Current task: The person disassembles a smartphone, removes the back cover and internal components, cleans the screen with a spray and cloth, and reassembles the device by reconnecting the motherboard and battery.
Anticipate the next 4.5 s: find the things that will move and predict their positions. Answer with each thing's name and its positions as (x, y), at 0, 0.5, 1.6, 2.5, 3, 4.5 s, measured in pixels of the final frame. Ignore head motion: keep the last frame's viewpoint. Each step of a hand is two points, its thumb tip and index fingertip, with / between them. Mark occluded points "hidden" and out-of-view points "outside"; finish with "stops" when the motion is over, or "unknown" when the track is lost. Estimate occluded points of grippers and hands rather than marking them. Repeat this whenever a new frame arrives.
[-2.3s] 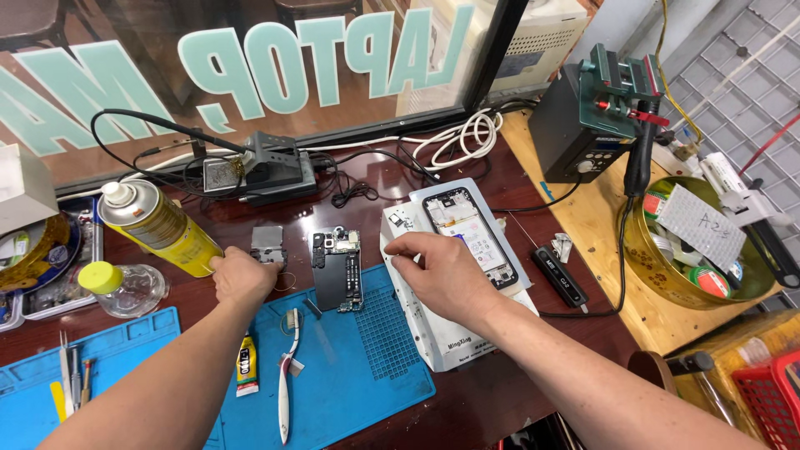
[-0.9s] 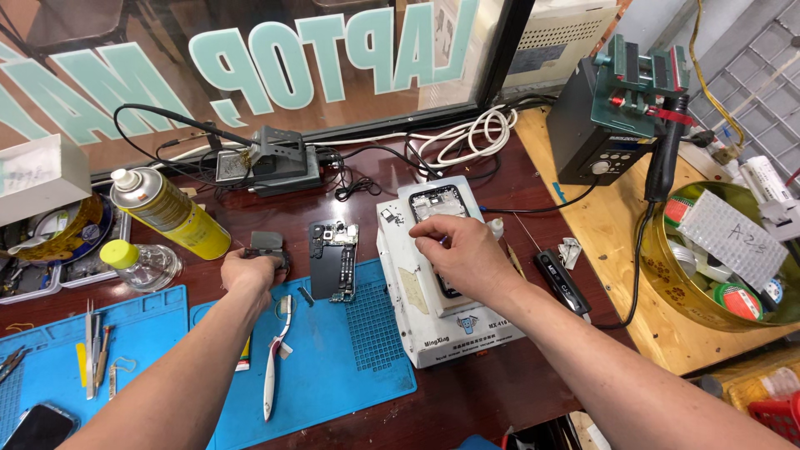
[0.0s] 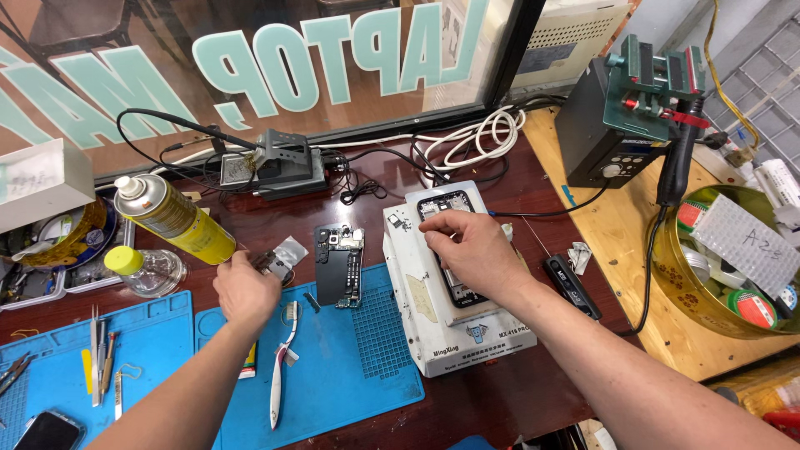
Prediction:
phone motherboard with flex cables: (349, 257) (356, 251) (351, 239) (521, 233) (529, 231) (479, 230)
left hand: (272, 273)/(250, 254) (365, 280)/(342, 275) (359, 215)/(363, 211) (487, 256)/(485, 259) (514, 270)/(503, 256) (477, 269)/(466, 251)
right hand: (427, 236)/(420, 230) (432, 238)/(425, 232) (397, 197)/(381, 230) (521, 189)/(515, 189) (510, 190)/(501, 187) (464, 192)/(460, 189)

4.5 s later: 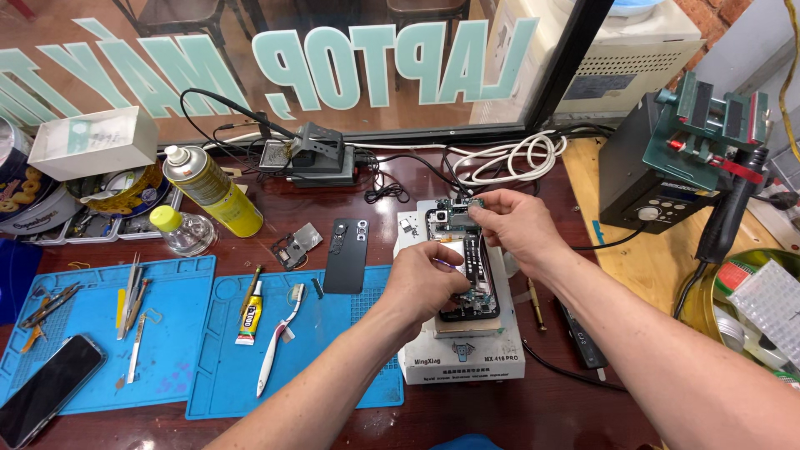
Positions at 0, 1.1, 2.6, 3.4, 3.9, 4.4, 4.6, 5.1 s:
left hand: (468, 287)/(463, 268) (430, 252)/(425, 230) (423, 237)/(420, 206) (428, 239)/(430, 205) (428, 238)/(431, 207) (428, 239)/(431, 207) (428, 239)/(430, 207) (432, 233)/(426, 209)

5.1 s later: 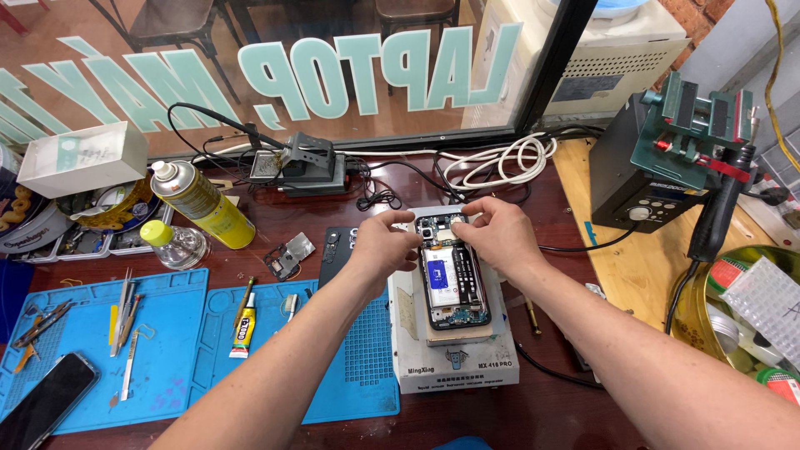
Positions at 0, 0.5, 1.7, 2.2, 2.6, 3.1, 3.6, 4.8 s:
left hand: (421, 241)/(415, 217) (421, 240)/(419, 218) (417, 231)/(421, 219) (419, 237)/(419, 220) (420, 224)/(421, 219) (419, 224)/(420, 219) (419, 224)/(419, 220) (436, 219)/(418, 220)

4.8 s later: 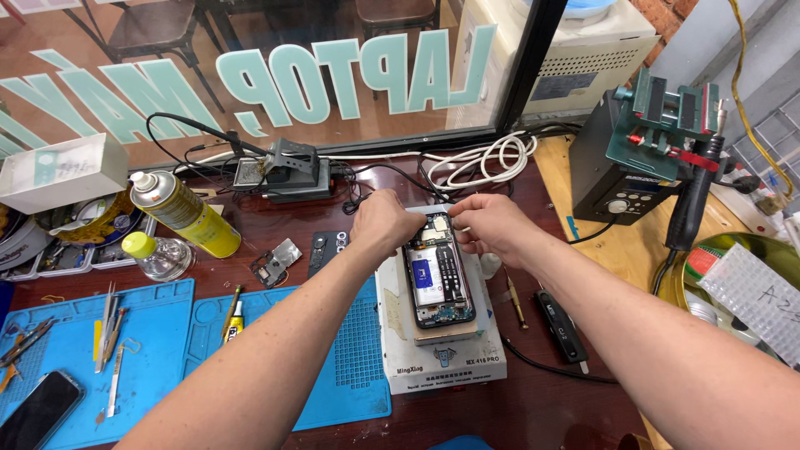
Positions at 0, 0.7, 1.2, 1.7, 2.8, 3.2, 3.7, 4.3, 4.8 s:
left hand: (420, 219)/(402, 220) (434, 234)/(399, 217) (436, 235)/(403, 218) (443, 235)/(443, 218) (439, 233)/(441, 218) (415, 209)/(416, 198) (334, 248)/(332, 239) (344, 357)/(345, 359) (228, 323)/(231, 323)
right hand: (450, 222)/(448, 216) (445, 235)/(450, 216) (465, 243)/(462, 240) (455, 263)/(463, 266) (459, 251)/(459, 243) (531, 234)/(533, 243) (515, 235)/(519, 243) (439, 224)/(443, 227) (335, 301)/(341, 304)

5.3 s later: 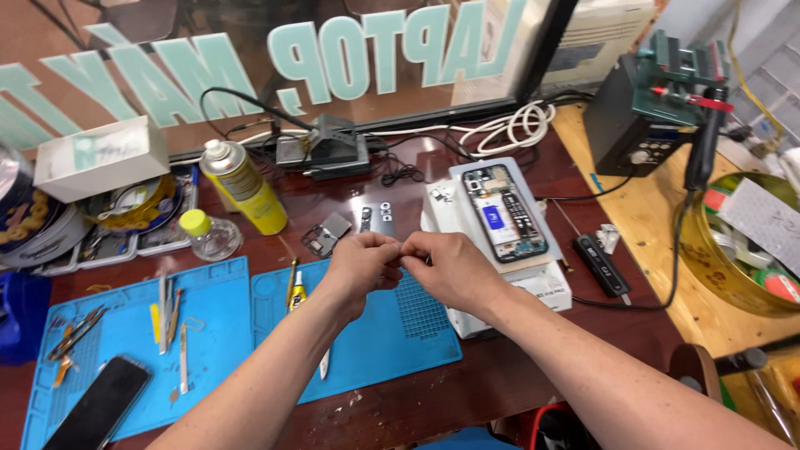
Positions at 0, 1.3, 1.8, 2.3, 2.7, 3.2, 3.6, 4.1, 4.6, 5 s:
small SIM card tray: (609, 236) (603, 225) (525, 186) (520, 194) (526, 183) (530, 184) (534, 187) (528, 185) (522, 190) (517, 191)
left hand: (396, 248)/(398, 251) (480, 187)/(479, 192) (499, 184)/(495, 163) (488, 174)/(486, 167) (482, 174)/(485, 160) (496, 180)/(498, 181) (489, 182)/(493, 171) (395, 200)/(392, 195) (403, 225)/(393, 212) (499, 173)/(491, 146)
right hand: (406, 262)/(406, 259) (618, 221)/(615, 202) (535, 194)/(519, 188) (532, 204)/(512, 194) (534, 195)/(517, 188) (538, 194)/(525, 191) (542, 196)/(530, 194) (536, 194)/(524, 189) (530, 194)/(518, 193) (528, 199)/(515, 198)

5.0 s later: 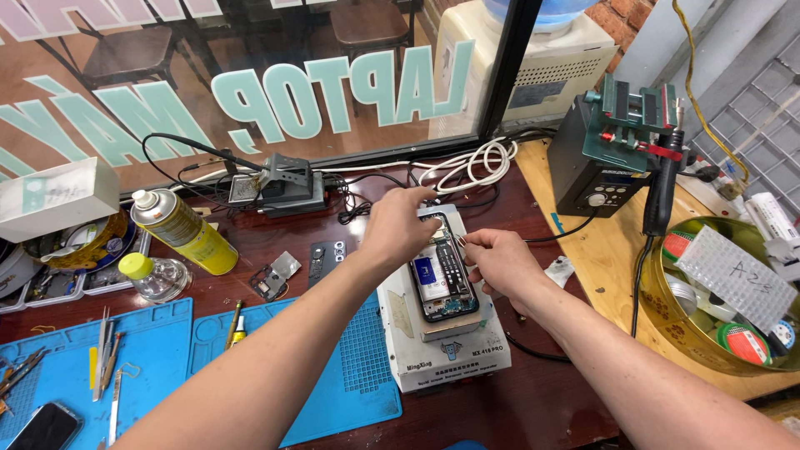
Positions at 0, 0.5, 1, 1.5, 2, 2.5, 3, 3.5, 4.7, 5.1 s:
left hand: (436, 223)/(430, 194) (442, 234)/(438, 205) stops

